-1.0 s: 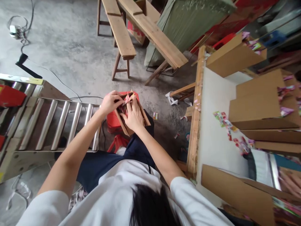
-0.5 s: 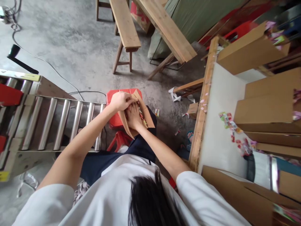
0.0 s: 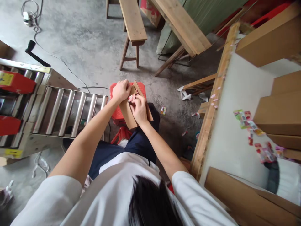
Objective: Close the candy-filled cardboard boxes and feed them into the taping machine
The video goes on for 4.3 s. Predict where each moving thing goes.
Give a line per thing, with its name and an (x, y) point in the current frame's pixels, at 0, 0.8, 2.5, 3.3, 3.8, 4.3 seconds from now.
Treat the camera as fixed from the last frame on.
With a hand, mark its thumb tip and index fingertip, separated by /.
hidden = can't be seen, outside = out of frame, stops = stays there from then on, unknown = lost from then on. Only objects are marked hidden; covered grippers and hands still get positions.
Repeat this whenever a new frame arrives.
candy-filled cardboard box: (135, 107) (135, 105) outside hidden hidden hidden
candy-filled cardboard box: (249, 201) (249, 201) hidden outside (214, 155) (131, 98)
left hand: (130, 87)/(129, 88) (131, 86)/(131, 87) (97, 137)/(102, 135) (206, 154)/(195, 152) (171, 125)/(181, 138) (115, 84)/(115, 82)
right hand: (131, 103)/(128, 100) (138, 98)/(139, 91) (38, 132)/(31, 125) outside (230, 213)/(228, 214) (146, 118)/(142, 115)

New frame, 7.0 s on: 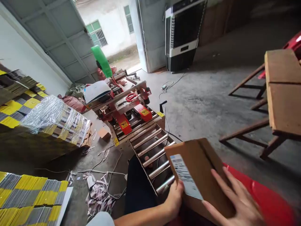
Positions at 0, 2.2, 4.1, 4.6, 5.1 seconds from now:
left hand: (181, 179)/(189, 178) (138, 185)/(140, 185) unknown

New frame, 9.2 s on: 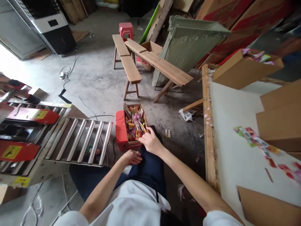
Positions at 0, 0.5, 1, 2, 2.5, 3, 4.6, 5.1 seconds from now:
candy-filled cardboard box: (135, 124) (135, 122) (136, 126) (136, 123) (136, 123) (125, 129) hidden hidden
left hand: (139, 151)/(137, 152) (134, 111)/(136, 111) (135, 112)/(136, 114) (128, 114)/(125, 111) (129, 116)/(126, 112) (114, 137)/(122, 138) (149, 136)/(146, 127) (233, 188)/(226, 186)
right hand: (142, 140)/(139, 142) (128, 125)/(139, 114) (130, 128)/(132, 120) (137, 116)/(139, 115) (127, 135)/(138, 120) (128, 138)/(132, 121) (282, 203)/outside outside

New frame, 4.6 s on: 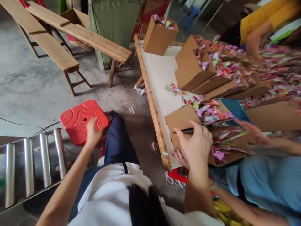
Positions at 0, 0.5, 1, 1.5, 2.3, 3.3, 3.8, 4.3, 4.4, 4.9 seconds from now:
candy-filled cardboard box: (216, 146) (215, 149) (172, 157) (81, 128) (90, 125) (89, 127) (86, 131) (4, 167) outside hidden
left hand: (101, 126)/(96, 119) (164, 132)/(163, 133) (132, 135)/(148, 140) unknown
right hand: (177, 128)/(185, 122) (206, 153)/(210, 154) (195, 206)/(178, 196) (100, 142)/(97, 141) (91, 127)/(83, 124) (90, 121)/(94, 112) (92, 143)/(91, 122) (45, 174)/(11, 158) (16, 190)/outside (83, 142)/(79, 133)

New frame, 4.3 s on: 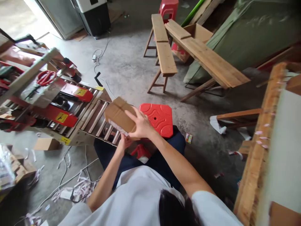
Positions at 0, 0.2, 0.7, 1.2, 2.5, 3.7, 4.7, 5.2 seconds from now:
candy-filled cardboard box: (286, 215) (286, 215) (286, 215) (286, 215) (161, 119) (156, 121) (96, 115) hidden
candy-filled cardboard box: (120, 116) (102, 117) hidden hidden hidden hidden hidden hidden
left hand: (124, 131)/(131, 132) (113, 129)/(107, 121) unknown
right hand: (130, 136)/(127, 114) (113, 130)/(105, 112) (163, 136)/(162, 126) outside (168, 137)/(162, 137) (148, 130)/(161, 116) (124, 122)/(121, 106) (198, 174)/(194, 165)

